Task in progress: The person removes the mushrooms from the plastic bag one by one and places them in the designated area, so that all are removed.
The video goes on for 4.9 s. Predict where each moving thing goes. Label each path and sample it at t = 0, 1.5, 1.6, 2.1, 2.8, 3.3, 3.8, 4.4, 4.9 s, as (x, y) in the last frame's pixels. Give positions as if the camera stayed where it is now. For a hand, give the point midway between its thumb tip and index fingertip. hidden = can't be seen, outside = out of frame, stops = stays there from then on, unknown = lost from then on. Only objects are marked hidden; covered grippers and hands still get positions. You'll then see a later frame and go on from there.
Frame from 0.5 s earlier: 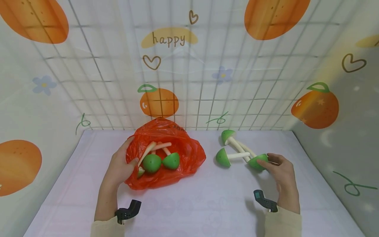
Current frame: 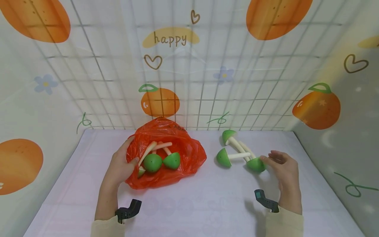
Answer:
right hand: (275, 152) (223, 141) (217, 142) (187, 146) (170, 147) (166, 145) (166, 146) (167, 153) (167, 152)

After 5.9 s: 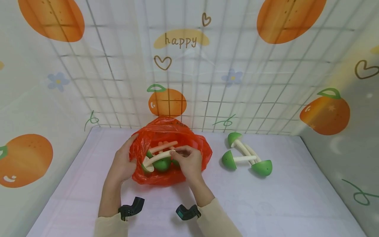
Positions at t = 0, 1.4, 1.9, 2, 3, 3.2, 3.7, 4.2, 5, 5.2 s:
green-capped toy mushroom: (153, 161) (167, 156) (187, 155) (191, 155) (231, 161) (236, 165) (244, 168) (247, 171) stops
right hand: (185, 148) (207, 142) (225, 141) (229, 141) (264, 143) (269, 144) (272, 146) stops

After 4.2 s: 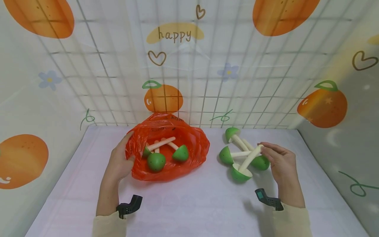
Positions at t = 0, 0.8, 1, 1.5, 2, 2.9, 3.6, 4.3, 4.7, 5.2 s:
right hand: (269, 142) (269, 141) (269, 141) (273, 141) (260, 137) (219, 143) (196, 147) stops

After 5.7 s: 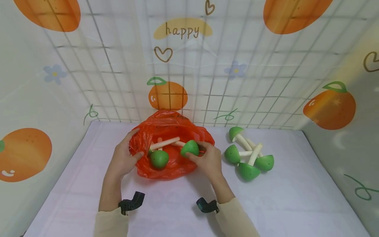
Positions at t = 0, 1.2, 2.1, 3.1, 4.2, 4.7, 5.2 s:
green-capped toy mushroom: (187, 147) (204, 141) (253, 132) (279, 142) (285, 151) (284, 155) (283, 154)
right hand: (203, 146) (221, 140) (265, 132) (291, 142) (297, 151) (296, 155) (296, 155)

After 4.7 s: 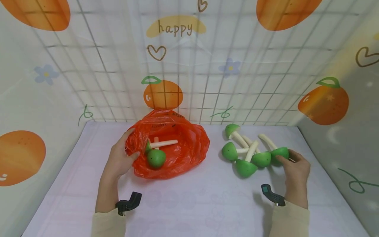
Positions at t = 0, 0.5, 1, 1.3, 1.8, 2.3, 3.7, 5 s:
green-capped toy mushroom: (277, 151) (275, 151) (276, 152) (267, 150) stops
right hand: (291, 151) (291, 150) (293, 149) (296, 148) (281, 134) (248, 130) (190, 140) (187, 142)

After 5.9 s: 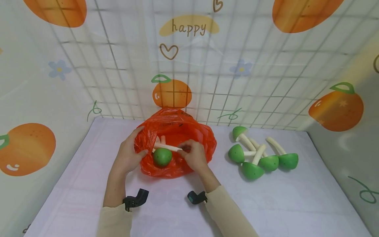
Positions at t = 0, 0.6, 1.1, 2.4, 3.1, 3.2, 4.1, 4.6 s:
green-capped toy mushroom: (161, 145) (161, 144) (165, 139) (182, 141) (206, 133) (209, 131) (230, 131) (231, 136)
right hand: (190, 147) (189, 142) (192, 137) (217, 138) (244, 132) (249, 131) (262, 133) (260, 136)

